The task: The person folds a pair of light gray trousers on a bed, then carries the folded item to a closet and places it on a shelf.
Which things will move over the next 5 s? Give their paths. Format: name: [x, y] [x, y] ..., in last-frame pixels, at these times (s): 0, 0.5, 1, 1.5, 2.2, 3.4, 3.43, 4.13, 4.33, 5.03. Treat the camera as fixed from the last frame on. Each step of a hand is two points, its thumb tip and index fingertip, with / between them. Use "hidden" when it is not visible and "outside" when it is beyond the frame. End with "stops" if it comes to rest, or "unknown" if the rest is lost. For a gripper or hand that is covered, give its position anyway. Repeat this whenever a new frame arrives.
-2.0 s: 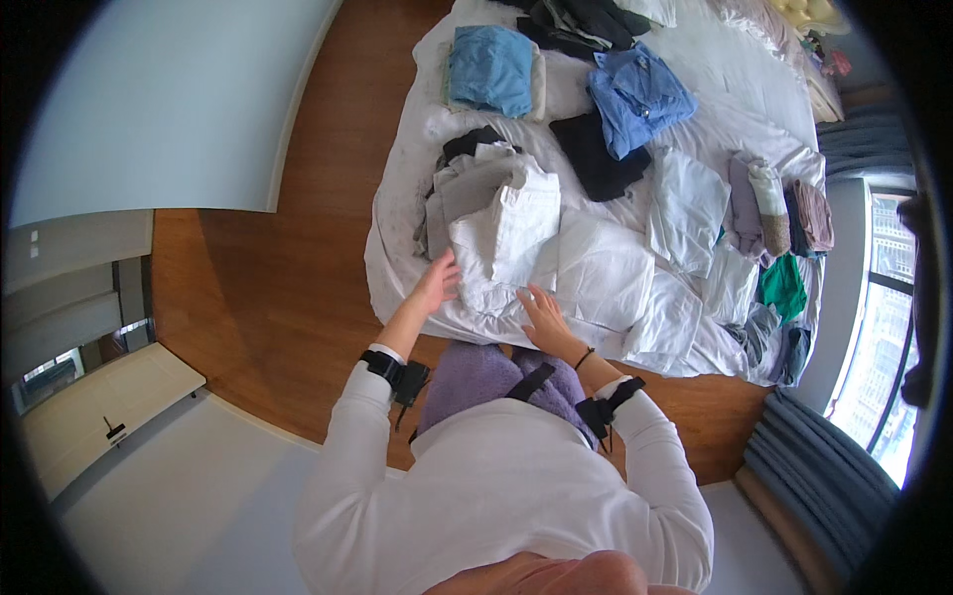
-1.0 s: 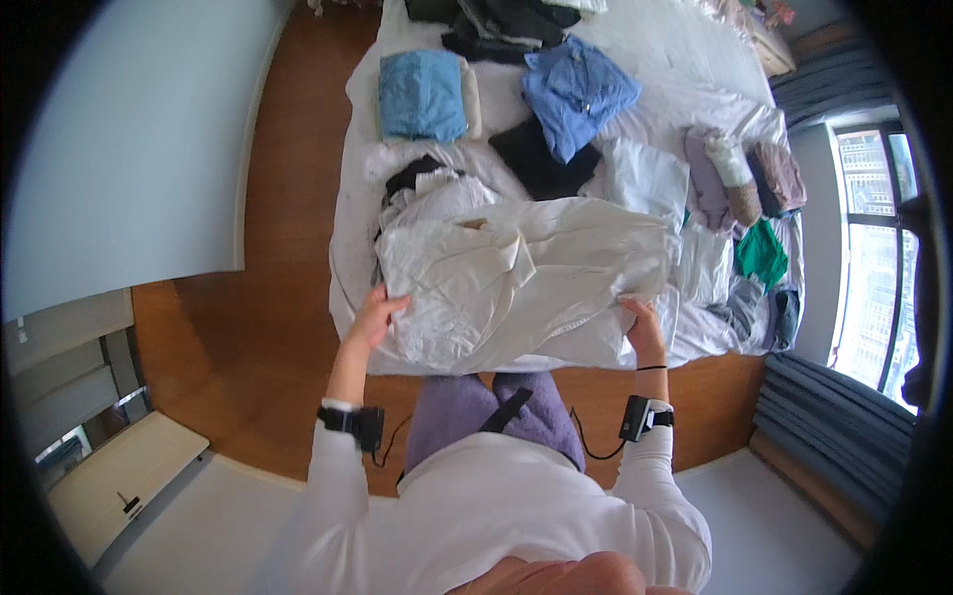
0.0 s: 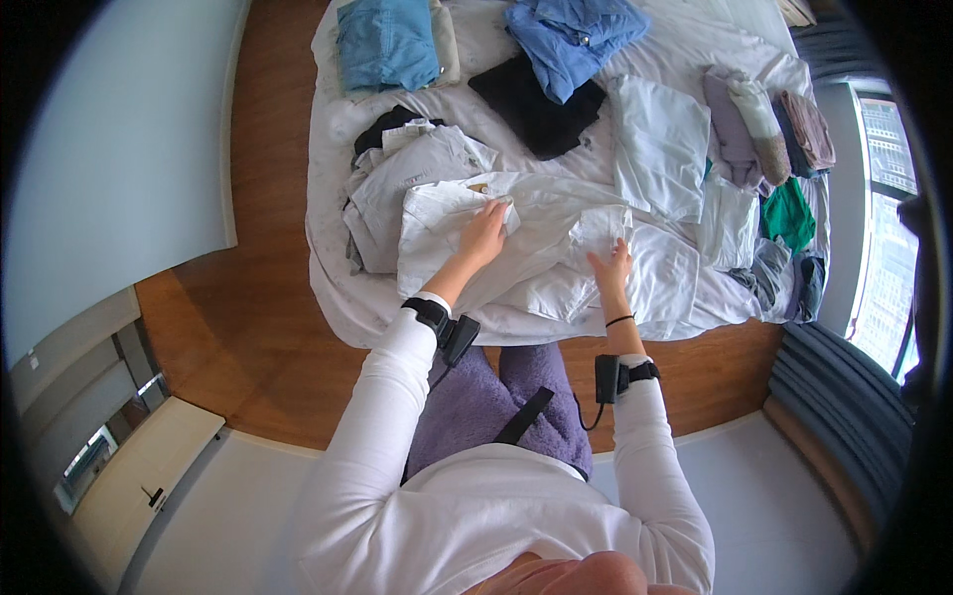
white shirt with a tan panel: [518, 238] [507, 248] [456, 261] [459, 266] [430, 286] [473, 254] [474, 251] [473, 247] [475, 246] [484, 248]
left hand: [501, 233]/[504, 202] [373, 258]/[372, 249] [273, 272]/[272, 266] [300, 276]/[300, 270] [321, 321]/[307, 301] [406, 281]/[404, 269] [402, 282]/[402, 269] [395, 289]/[389, 288] [393, 292]/[386, 293] [383, 289]/[381, 287]
right hand: [589, 256]/[620, 237] [629, 271]/[625, 262] [715, 300]/[715, 295] [690, 342]/[693, 348] [656, 356]/[653, 365] [633, 343]/[638, 327] [636, 334]/[639, 322] [576, 218]/[587, 202] [558, 200]/[576, 182] [608, 231]/[602, 228]

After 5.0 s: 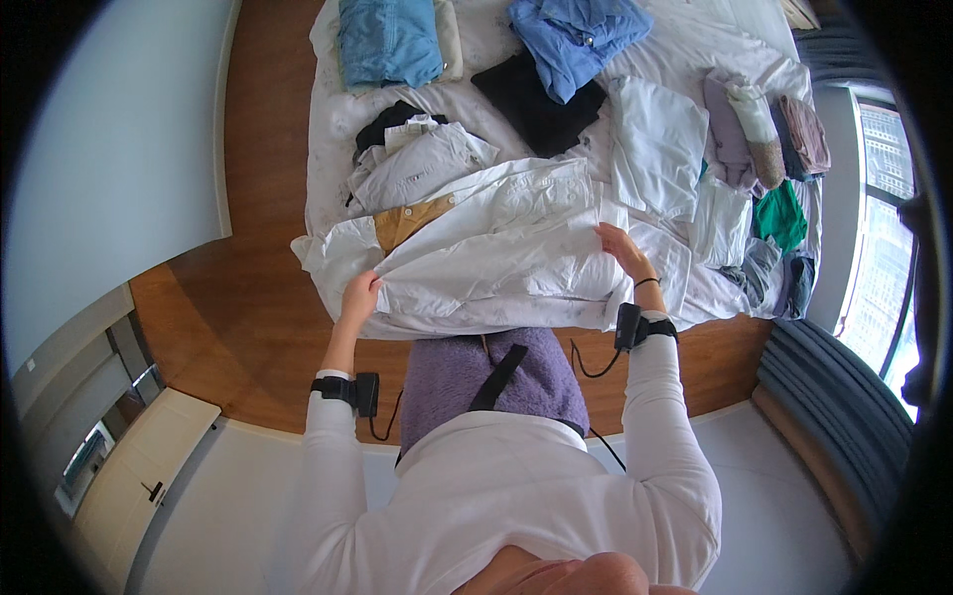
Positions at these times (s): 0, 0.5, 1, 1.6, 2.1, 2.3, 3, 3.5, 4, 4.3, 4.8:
white shirt with a tan panel: [479, 242] [478, 238] [472, 240] [471, 264] [468, 264] [468, 271] [471, 279] [480, 291] [473, 286] [470, 283] [469, 279]
left hand: [380, 281]/[377, 278] [383, 273]/[380, 275] [411, 297]/[399, 297] [395, 353]/[398, 351] [387, 357]/[395, 351] [389, 361]/[396, 355] [364, 255]/[363, 230] [376, 311]/[376, 307] [371, 310]/[380, 298] [372, 307]/[369, 305] [362, 259]/[363, 252]
right hand: [600, 228]/[594, 224] [567, 192]/[565, 187] [571, 206]/[575, 182] [593, 333]/[592, 322] [570, 245]/[582, 244] [603, 263]/[603, 255] [554, 239]/[557, 207] [562, 244]/[558, 211] [570, 231]/[563, 215] [575, 237]/[566, 232] [580, 238]/[579, 224]

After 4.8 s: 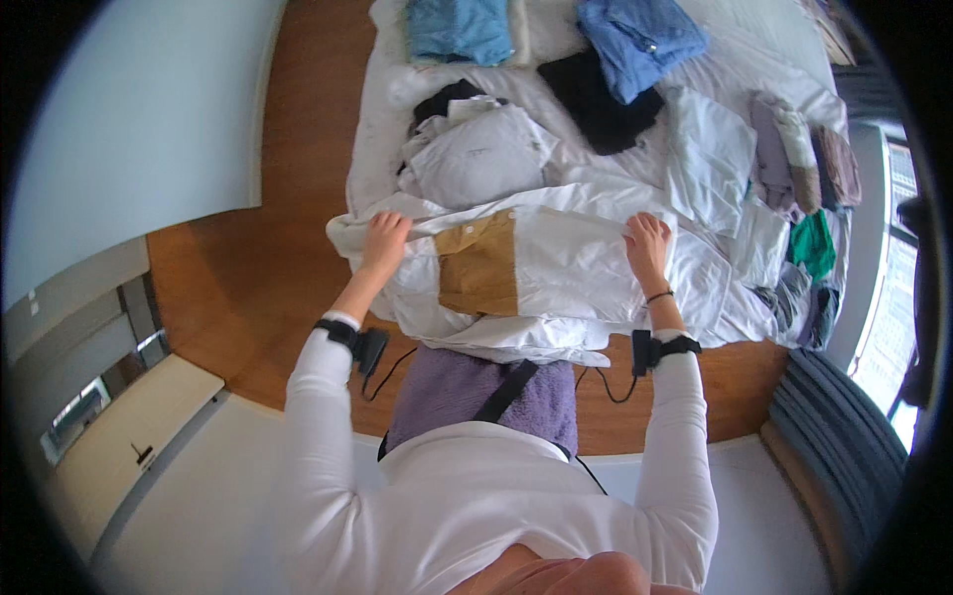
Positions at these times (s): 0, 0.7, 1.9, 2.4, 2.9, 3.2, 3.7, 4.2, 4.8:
white shirt with a tan panel: [514, 268] [513, 277] [518, 269] [512, 307] [513, 291] [520, 272] [514, 266] [505, 262] [517, 268]
left hand: [403, 234]/[406, 226] [366, 252]/[362, 252] [395, 254]/[398, 251] [383, 293]/[401, 283] [382, 259]/[384, 246] [368, 188]/[360, 182] [352, 229]/[360, 227] [331, 212]/[326, 202] [384, 247]/[382, 239]
right hand: [627, 240]/[628, 225] [658, 300]/[654, 295] [667, 253]/[675, 254] [691, 316]/[701, 319] [693, 305]/[701, 308] [686, 244]/[691, 249] stops

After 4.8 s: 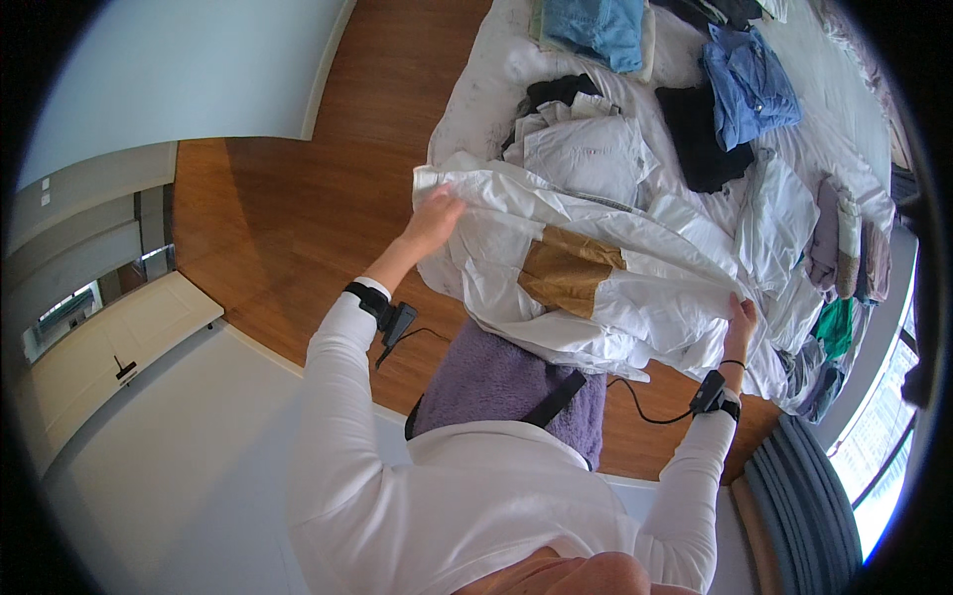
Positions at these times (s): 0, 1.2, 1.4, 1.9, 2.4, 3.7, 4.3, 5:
left hand: [458, 215]/[459, 207] [468, 187]/[465, 174] [482, 184]/[485, 165] [482, 192]/[494, 169] [471, 185]/[467, 177] [448, 167]/[441, 158] [486, 327]/[500, 307] [466, 310]/[475, 308]
right hand: [735, 294]/[735, 302] [729, 284]/[732, 289] [729, 285]/[732, 289] [728, 283]/[731, 287] [729, 284]/[732, 288] [722, 270]/[729, 270] [629, 365]/[626, 366] [636, 358]/[632, 352]

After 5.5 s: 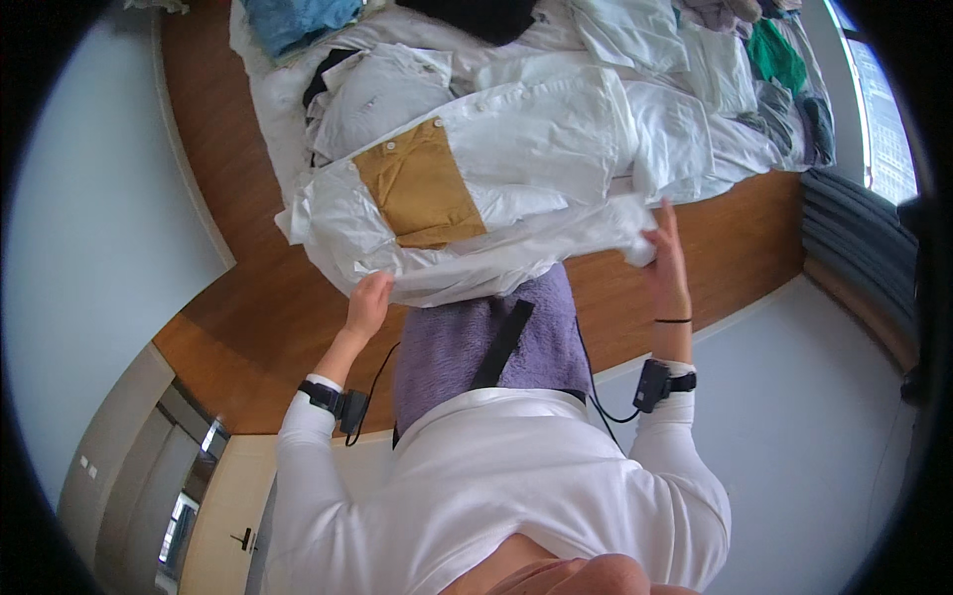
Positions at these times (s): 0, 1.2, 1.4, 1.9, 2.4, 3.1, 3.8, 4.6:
white shirt with a tan panel: [474, 190] [446, 192] [455, 190] [463, 187] [459, 193] [455, 173] stops
left hand: [390, 281]/[390, 278] [412, 241]/[407, 215] [432, 267]/[434, 234] [438, 314]/[437, 297] [421, 315]/[429, 307] [385, 201]/[378, 214] [387, 208]/[383, 217] [392, 205]/[381, 213]
right hand: [648, 231]/[647, 197] [553, 134]/[558, 102] [545, 148]/[549, 112] [598, 222]/[598, 223] [592, 245]/[589, 241] [576, 119]/[590, 97] [575, 66]/[580, 65] [592, 88]/[591, 76]

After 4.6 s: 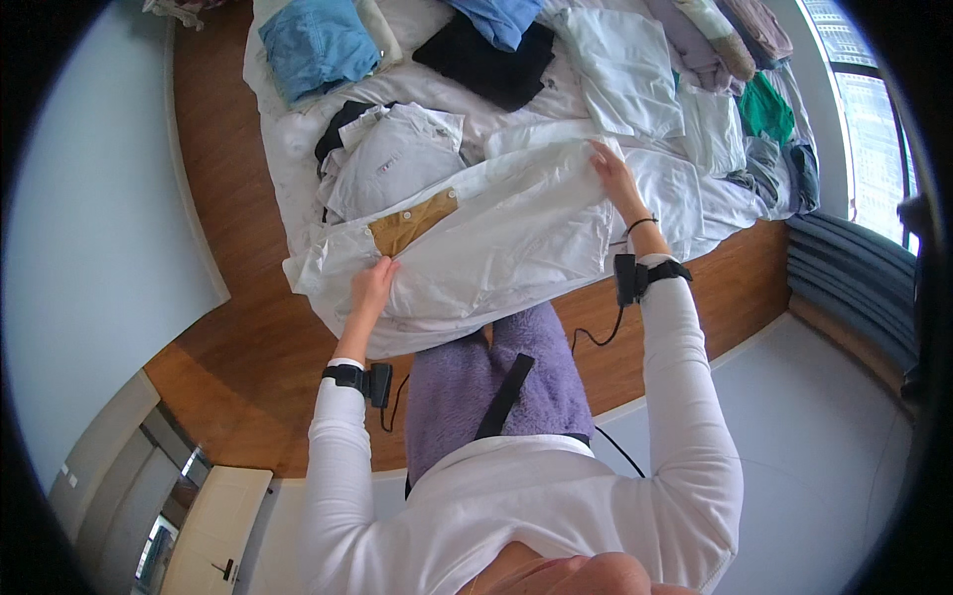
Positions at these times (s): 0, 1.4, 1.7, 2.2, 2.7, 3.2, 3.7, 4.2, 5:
white shirt with a tan panel: [465, 238] [465, 235] [462, 238] [463, 238] [469, 244] [454, 252] [455, 254] [497, 235] [511, 227]
right hand: [593, 157]/[593, 144] [566, 180]/[553, 139] [578, 171]/[581, 158] [581, 156]/[589, 148] [528, 219]/[532, 179] [541, 217]/[541, 176] [419, 304]/[410, 263] [461, 276]/[443, 264] [485, 264]/[457, 263]

